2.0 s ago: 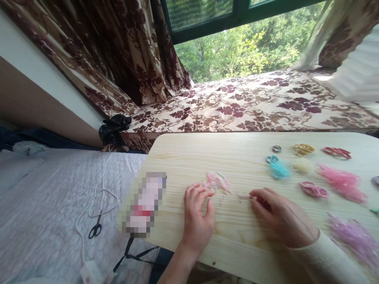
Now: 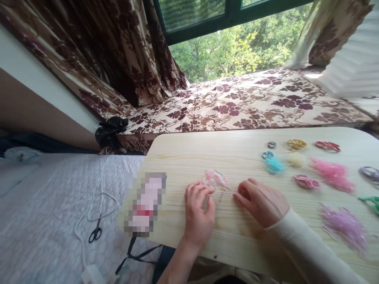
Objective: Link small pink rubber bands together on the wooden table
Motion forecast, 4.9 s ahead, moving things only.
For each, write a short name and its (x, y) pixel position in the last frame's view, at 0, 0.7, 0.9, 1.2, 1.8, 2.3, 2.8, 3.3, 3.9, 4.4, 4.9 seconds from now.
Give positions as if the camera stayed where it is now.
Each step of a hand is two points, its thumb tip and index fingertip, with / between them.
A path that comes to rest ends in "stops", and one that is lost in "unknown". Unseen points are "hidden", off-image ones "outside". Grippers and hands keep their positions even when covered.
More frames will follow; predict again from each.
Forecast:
small purple rubber band: (235, 194) (316, 217) (353, 222) hidden hidden hidden hidden hidden hidden hidden hidden
small purple rubber band: hidden hidden hidden hidden hidden (222, 192) (258, 207) hidden hidden hidden hidden
right hand: (237, 191)/(242, 196) (316, 216)/(317, 224) (346, 222)/(348, 227) (357, 225)/(351, 218) (238, 198)/(233, 200) (224, 192)/(226, 199) (262, 207)/(263, 214) outside/(361, 212) (249, 201)/(239, 197) (229, 193)/(221, 192) (230, 193)/(221, 192)

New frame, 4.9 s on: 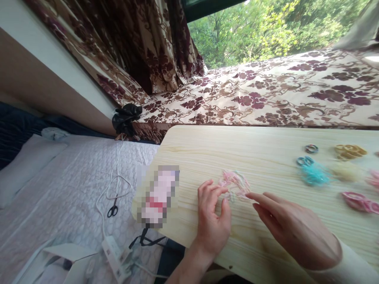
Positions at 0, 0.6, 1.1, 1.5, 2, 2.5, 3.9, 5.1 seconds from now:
small pale yellow rubber band: hidden (238, 206) (244, 203) (244, 204) (281, 205) (336, 171) hidden hidden
right hand: (254, 202)/(241, 197) (246, 205)/(240, 210) (242, 206)/(251, 209) (247, 200)/(250, 209) (282, 202)/(285, 209) (336, 171)/(330, 170) (259, 187)/(245, 185) (246, 178)/(249, 189)

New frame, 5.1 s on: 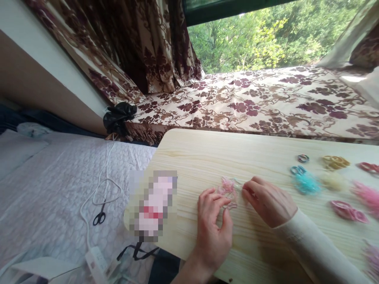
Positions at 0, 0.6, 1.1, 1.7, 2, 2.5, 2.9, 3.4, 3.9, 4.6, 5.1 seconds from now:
small pink rubber band: (242, 188) (245, 188) (248, 187) (248, 186) (248, 187) (246, 187) (247, 187) (248, 189) (246, 187) (249, 188) (250, 189)
right hand: (244, 186)/(247, 197) (253, 187)/(248, 189) (257, 187)/(251, 185) (258, 186)/(247, 184) (257, 187)/(250, 180) (256, 187)/(247, 189) (257, 188)/(248, 188) (258, 190)/(248, 190) (259, 190)/(247, 187) (256, 189)/(250, 191) (257, 189)/(252, 193)

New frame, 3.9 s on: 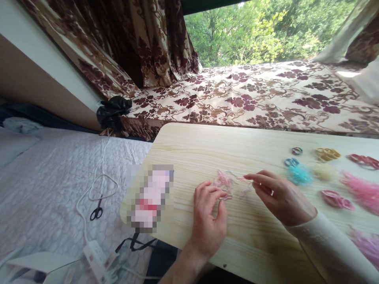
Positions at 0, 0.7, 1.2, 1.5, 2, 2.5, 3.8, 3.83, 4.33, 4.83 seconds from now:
small pink rubber band: (242, 178) (244, 179) (246, 181) (247, 183) (246, 180) (298, 178) hidden hidden hidden hidden
small pink rubber band: hidden hidden hidden hidden hidden hidden hidden hidden (242, 182) (360, 177)
right hand: (255, 181)/(243, 179) (251, 180)/(245, 183) (252, 180)/(247, 185) (252, 181)/(251, 187) (254, 179)/(246, 181) (300, 175)/(297, 177) (254, 191)/(245, 192) (253, 190)/(245, 191) (246, 184)/(245, 190) (351, 176)/(358, 177)

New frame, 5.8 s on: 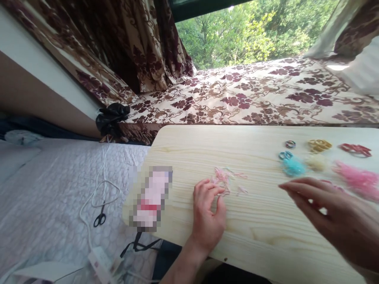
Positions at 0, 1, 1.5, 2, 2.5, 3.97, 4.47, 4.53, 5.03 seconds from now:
right hand: (284, 195)/(272, 190) (243, 186)/(233, 186) (235, 182)/(236, 189) (236, 181)/(238, 189) (245, 185)/(242, 188) unknown

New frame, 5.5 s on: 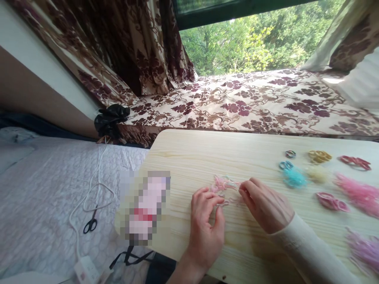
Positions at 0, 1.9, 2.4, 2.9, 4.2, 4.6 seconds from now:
small pink rubber band: hidden hidden hidden hidden (229, 188) (255, 200)
left hand: (216, 206)/(226, 202) (216, 206)/(226, 202) (211, 205)/(218, 194) (209, 204)/(214, 192) (211, 205)/(218, 193) (211, 204)/(217, 195)

